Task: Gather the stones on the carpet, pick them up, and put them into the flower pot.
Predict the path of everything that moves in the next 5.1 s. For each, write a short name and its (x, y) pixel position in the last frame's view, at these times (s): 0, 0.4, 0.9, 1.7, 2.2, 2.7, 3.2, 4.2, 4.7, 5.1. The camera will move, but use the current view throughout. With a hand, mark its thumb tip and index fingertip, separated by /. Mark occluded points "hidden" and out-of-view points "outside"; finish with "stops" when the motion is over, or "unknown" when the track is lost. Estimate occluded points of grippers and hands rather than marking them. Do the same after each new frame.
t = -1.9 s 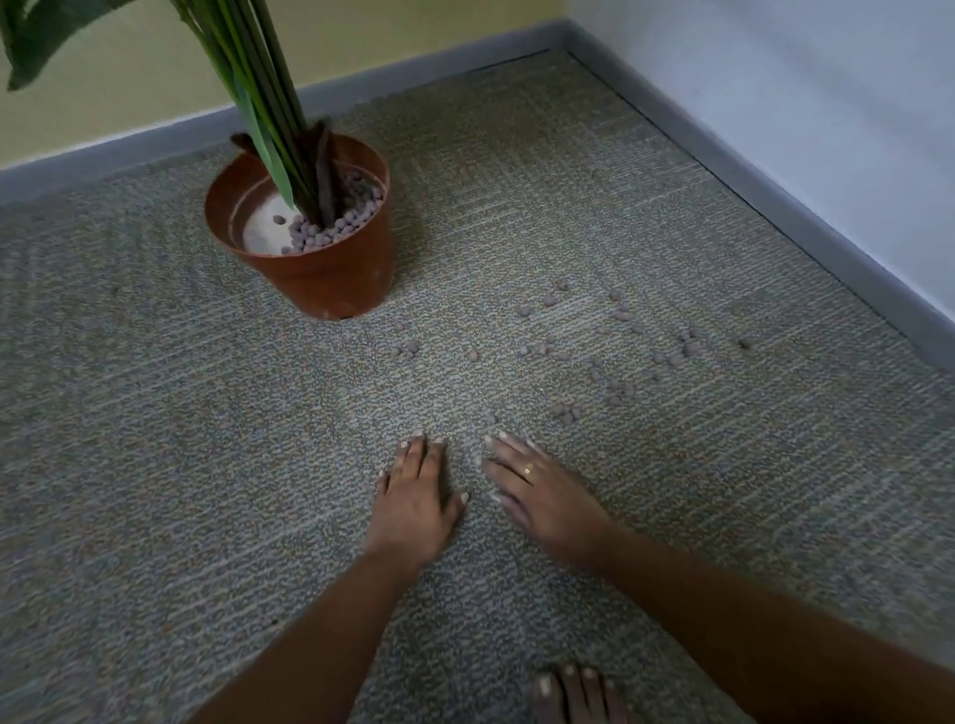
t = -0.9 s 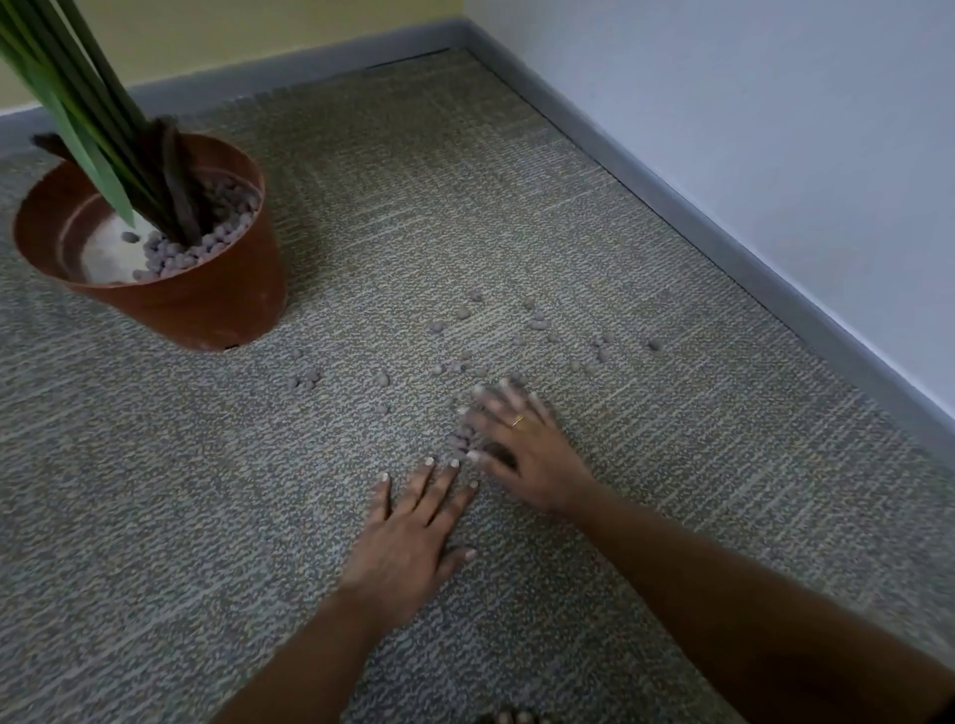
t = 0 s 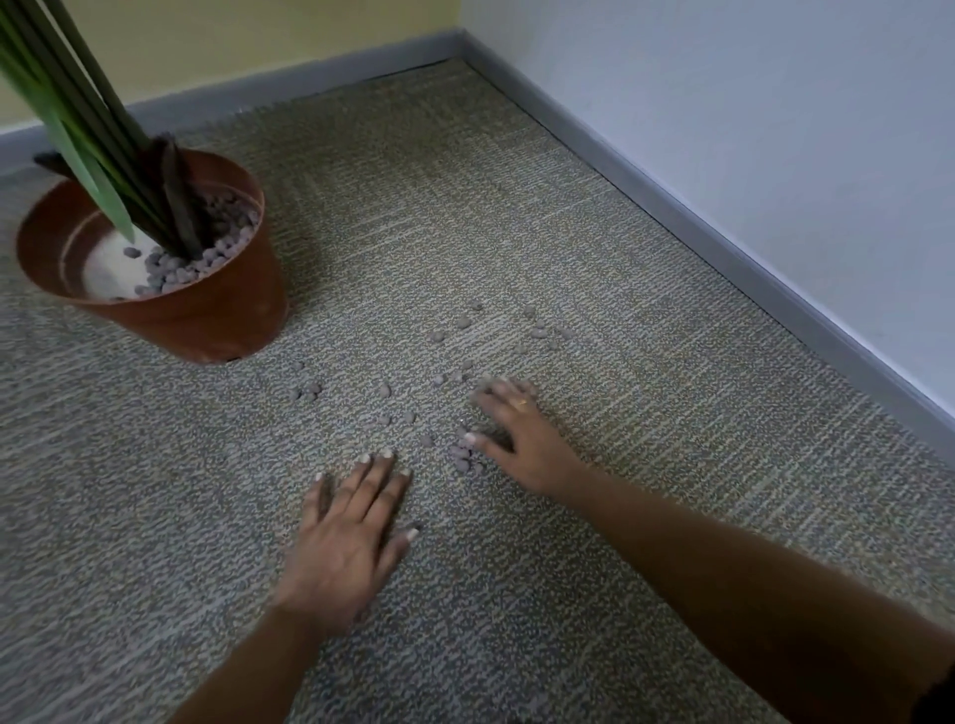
bunch of small grey stones: (469, 452) (447, 437) stops
handful of grey pebbles: hidden hidden (460, 323) (442, 357) (409, 408) (359, 351) (225, 235) hidden hidden hidden
handful of grey pebbles: (309, 390) (309, 390) hidden hidden (308, 429) (271, 421) (110, 265) hidden hidden hidden
left hand: (415, 521)/(403, 464) (373, 470)/(364, 428) (337, 377)/(324, 345) (377, 415)/(380, 380) (287, 438)/(315, 415) (271, 413)/(279, 411) (136, 279)/(118, 254) (285, 506)/(281, 492) (95, 251)/(94, 238) (125, 258)/(111, 226)
right hand: (468, 435)/(469, 389) (539, 325)/(551, 306) (471, 361)/(482, 339) (425, 365)/(433, 339) (420, 415)/(388, 396) (361, 352)/(347, 366) (211, 237)/(207, 223) (367, 457)/(350, 464) (199, 259)/(203, 254) (210, 250)/(211, 219)

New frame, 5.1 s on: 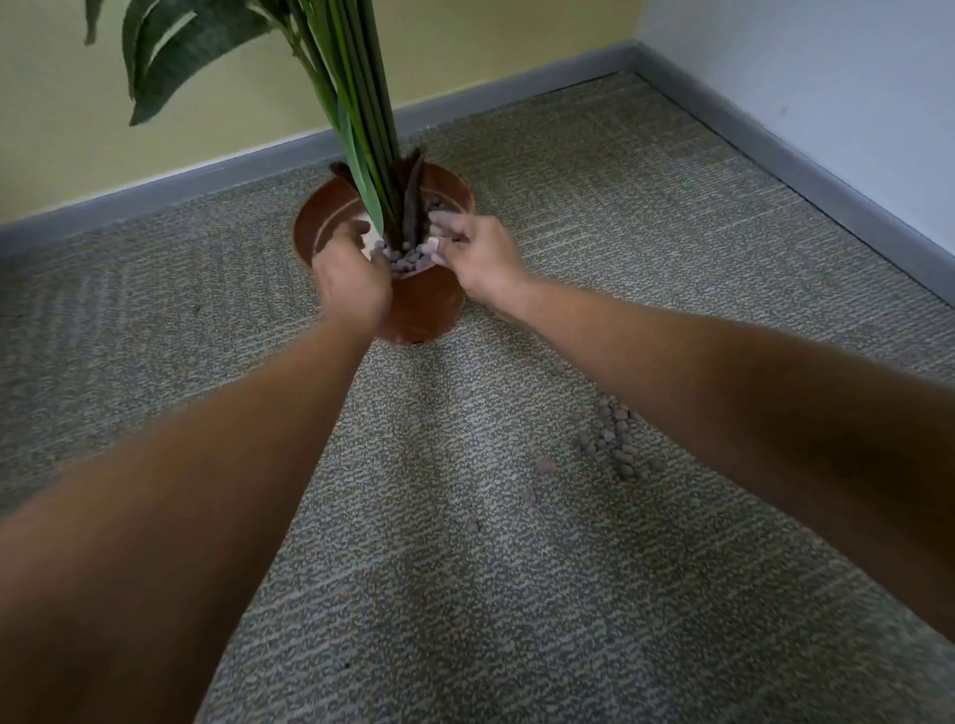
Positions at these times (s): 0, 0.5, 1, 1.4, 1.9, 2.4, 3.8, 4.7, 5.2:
bunch of small grey stones: (615, 437) (611, 425) (596, 440) (615, 464) (615, 464) (615, 464) (596, 453) (403, 240) hidden
handful of grey pebbles: hidden hidden hidden (585, 372) (408, 244) hidden hidden hidden hidden
left hand: (373, 249)/(364, 222) (554, 477)/(558, 427) (516, 484)/(530, 481) (496, 419)/(494, 417) (348, 227)/(339, 227) (340, 257)/(346, 249) (459, 490)/(479, 483) (350, 257)/(347, 247) (331, 284)/(344, 270)
right hand: (437, 245)/(436, 218) (587, 414)/(596, 375) (601, 440)/(574, 423) (570, 380)/(567, 374) (393, 235)/(387, 232) (442, 236)/(432, 232) (584, 465)/(588, 456) (386, 232)/(386, 219) (410, 257)/(397, 257)

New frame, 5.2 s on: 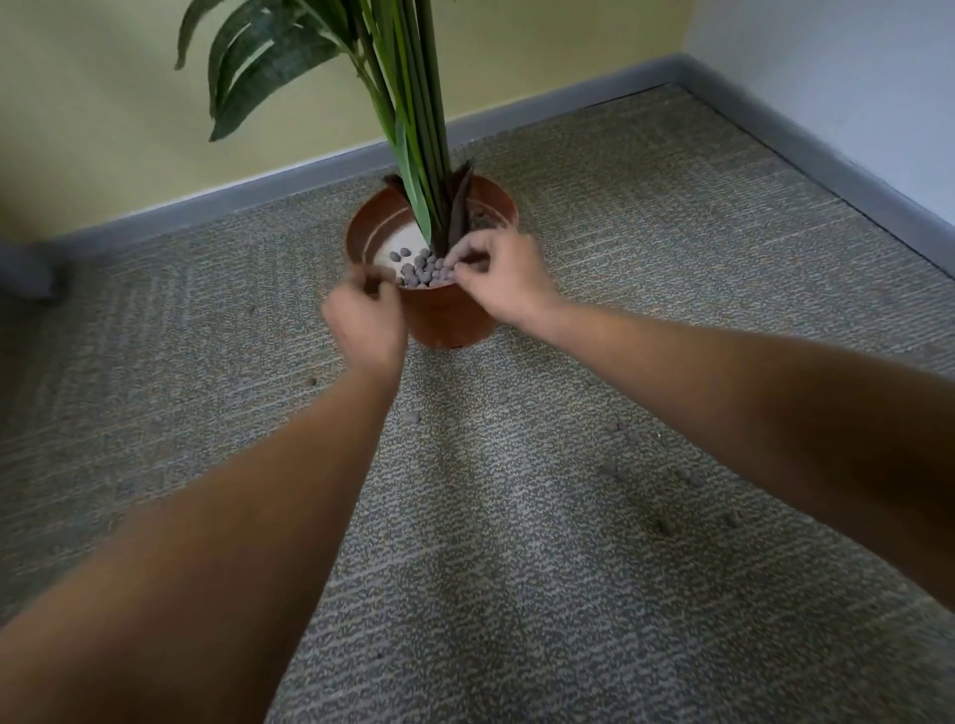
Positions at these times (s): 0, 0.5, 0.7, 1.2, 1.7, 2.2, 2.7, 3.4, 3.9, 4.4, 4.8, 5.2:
handful of grey pebbles: hidden hidden hidden (593, 385) (512, 323) (496, 261) hidden hidden hidden hidden hidden hidden
handful of grey pebbles: hidden hidden hidden hidden hidden hidden (666, 435) (681, 458) (686, 414) (591, 348) (464, 245) hidden
left hand: (381, 289)/(393, 275) (419, 434)/(418, 394) (408, 430)/(418, 416) (413, 435)/(430, 426) (434, 323)/(433, 314) (394, 273)/(390, 250) (608, 459)/(594, 394) (613, 455)/(628, 440) (602, 430)/(610, 430) (519, 357)/(524, 349) (395, 245)/(392, 238) (415, 239)/(416, 225)
right hand: (456, 265)/(444, 265) (543, 428)/(527, 381) (565, 389)/(556, 340) (602, 399)/(584, 382) (496, 329)/(493, 325) (484, 261)/(472, 245) (639, 442)/(642, 400) (687, 459)/(671, 466) (676, 430)/(675, 425) (578, 364)/(577, 354) (463, 241)/(454, 235) (525, 254)/(512, 246)

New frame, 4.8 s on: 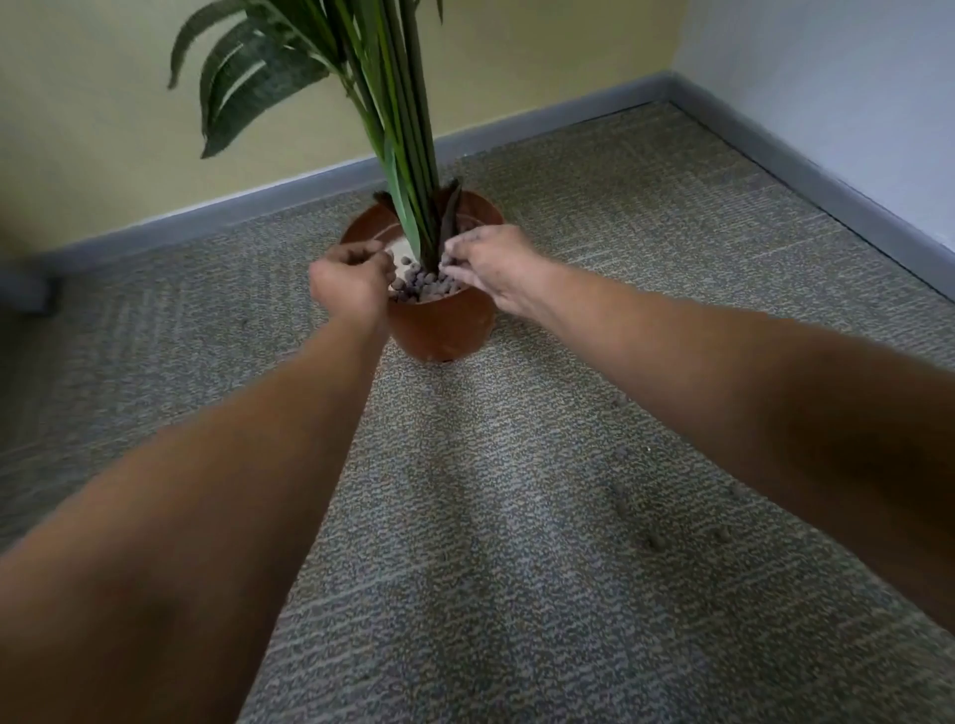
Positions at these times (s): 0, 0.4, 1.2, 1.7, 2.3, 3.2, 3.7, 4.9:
handful of grey pebbles: hidden hidden hidden (695, 537) (585, 386) hidden hidden hidden
left hand: (384, 261)/(382, 254) (404, 255)/(405, 241) (615, 493)/(639, 458) (612, 511)/(621, 505) (538, 399)/(542, 395) (500, 384)/(501, 375) (538, 503)/(544, 494) (425, 335)/(427, 335)
right hand: (451, 257)/(442, 251) (512, 270)/(500, 262) (706, 535)/(708, 486) (685, 542)/(678, 542) (563, 391)/(565, 390) (555, 394)/(541, 388) (665, 548)/(607, 534) (470, 298)/(465, 299)

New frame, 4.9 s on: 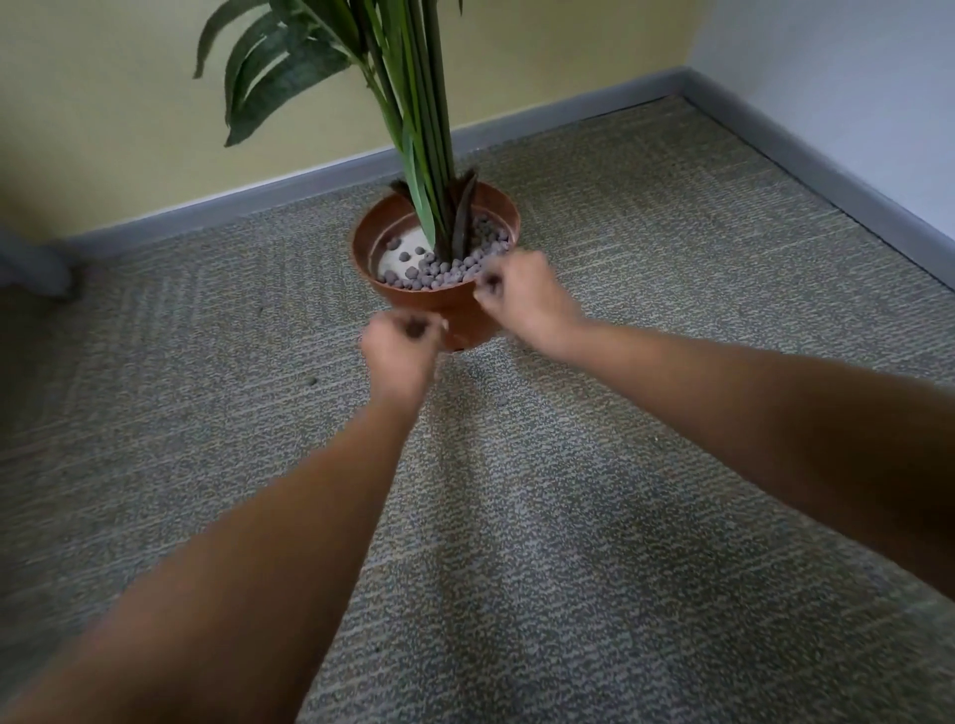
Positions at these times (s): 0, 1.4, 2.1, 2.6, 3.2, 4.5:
small dark pebble: (313, 381) hidden (366, 326) hidden hidden hidden
left hand: (440, 322)/(442, 322) (339, 391)/(319, 368) (370, 318)/(372, 308) (408, 274)/(419, 261) (438, 288)/(440, 277) (439, 318)/(437, 275)
right hand: (485, 286)/(480, 288) (509, 429)/(500, 439) (467, 351)/(459, 358) (448, 287)/(439, 261) (461, 301)/(458, 264) (467, 307)/(459, 274)

